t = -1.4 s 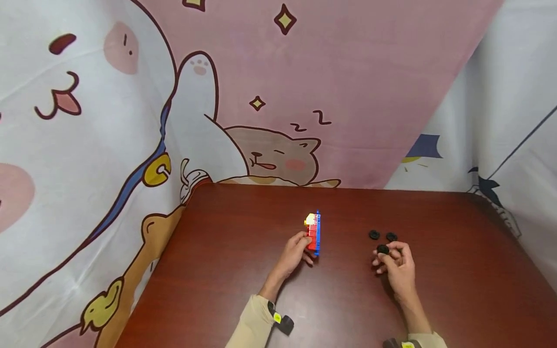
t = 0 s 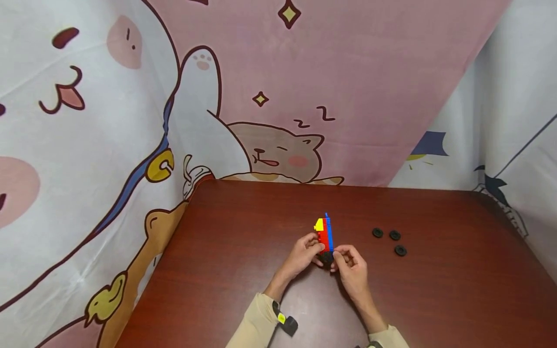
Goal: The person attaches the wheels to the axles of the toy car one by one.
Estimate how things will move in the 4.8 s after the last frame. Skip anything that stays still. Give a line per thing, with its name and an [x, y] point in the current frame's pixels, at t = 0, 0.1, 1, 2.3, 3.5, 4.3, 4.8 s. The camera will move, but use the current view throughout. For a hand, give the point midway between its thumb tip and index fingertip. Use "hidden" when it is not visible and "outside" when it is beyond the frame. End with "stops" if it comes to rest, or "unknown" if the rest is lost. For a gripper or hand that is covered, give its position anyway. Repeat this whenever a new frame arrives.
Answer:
red, yellow and blue toy car: [326, 235] [326, 236] [321, 231] [324, 233] [324, 234] [323, 234] [333, 250]
black toy wheel: [326, 259] [321, 274] [331, 270] [336, 245] [331, 248] [328, 248] [338, 265]
right hand: [341, 251] [341, 251] [331, 276] [344, 246] [338, 247] [341, 245] [343, 245]

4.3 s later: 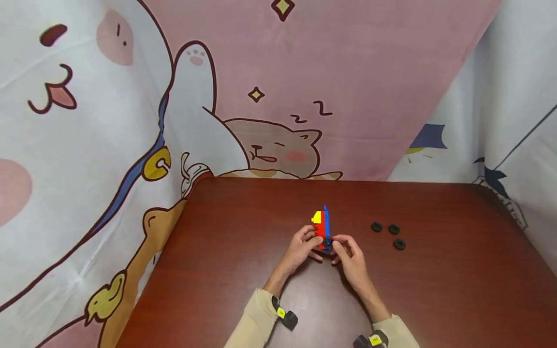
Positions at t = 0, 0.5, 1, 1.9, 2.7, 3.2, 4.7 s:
red, yellow and blue toy car: [322, 230] [332, 246] [326, 246] [325, 245] [326, 245] [328, 247] [328, 254]
black toy wheel: [327, 244] [337, 261] [332, 259] [332, 259] [332, 259] [335, 259] [333, 267]
black toy wheel: [399, 245] [399, 245] [399, 245] [400, 246] [363, 237] [349, 234] [334, 242]
left hand: [330, 236] [335, 246] [331, 240] stops
right hand: [340, 240] [342, 240] [343, 241] [404, 243] [369, 236] [357, 233] [344, 240]

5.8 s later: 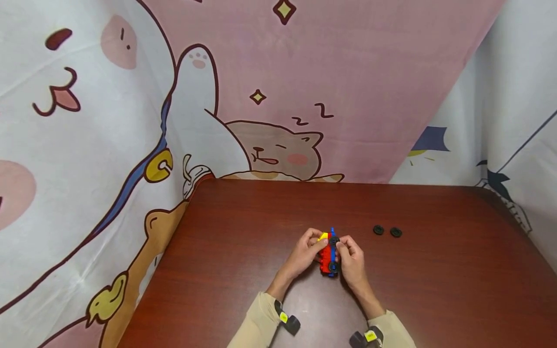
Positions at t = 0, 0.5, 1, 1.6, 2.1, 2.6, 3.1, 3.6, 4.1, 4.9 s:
red, yellow and blue toy car: [329, 254] [322, 256] [317, 258] [321, 248] [320, 238] [322, 229] [326, 232] [336, 227] [330, 226] [329, 225]
black toy wheel: [334, 268] [325, 271] [317, 272] [329, 260] [333, 247] [333, 240] hidden hidden hidden hidden
black toy wheel: [336, 243] [332, 244] [328, 249] [324, 234] [320, 222] [330, 218] [331, 215] [332, 213] [321, 213] [320, 212]
left hand: [333, 240] [334, 241] [333, 244] [326, 233] [320, 227] [328, 238] stops
right hand: [343, 245] [338, 247] [336, 246] [336, 244] [329, 245] [335, 239] [334, 240] [342, 236] [374, 227] [385, 225]

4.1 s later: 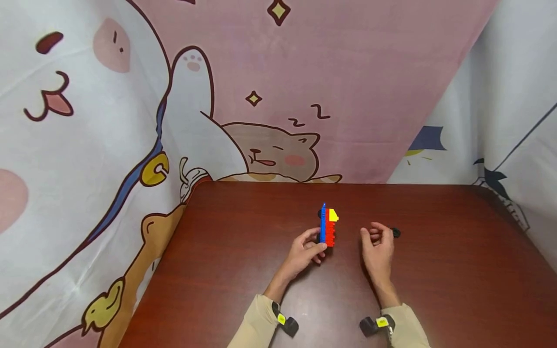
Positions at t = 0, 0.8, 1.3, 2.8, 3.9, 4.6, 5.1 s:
red, yellow and blue toy car: [328, 227] [327, 226] [327, 225] [325, 227] [329, 234] [321, 241] [321, 239]
black toy wheel: [319, 214] [319, 213] [317, 213] [316, 216] [321, 220] [310, 227] [311, 227]
black toy wheel: [377, 230] [377, 228] [359, 227] [316, 238] [324, 248] [320, 255] [320, 252]
right hand: [372, 227] [383, 225] [365, 228] [326, 240] [345, 230] [374, 225] [404, 228]

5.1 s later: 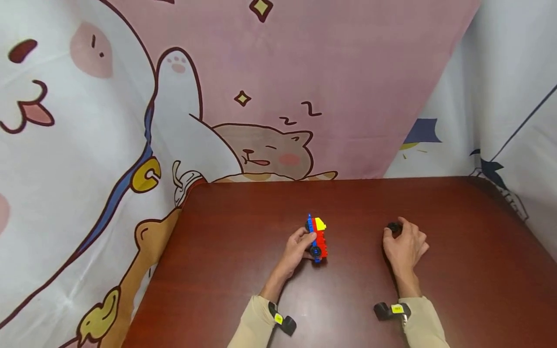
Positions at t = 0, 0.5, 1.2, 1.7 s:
black toy wheel: [394, 228] [369, 223] [318, 230] [318, 234]
right hand: [401, 224] [375, 220] [326, 232] [324, 234]

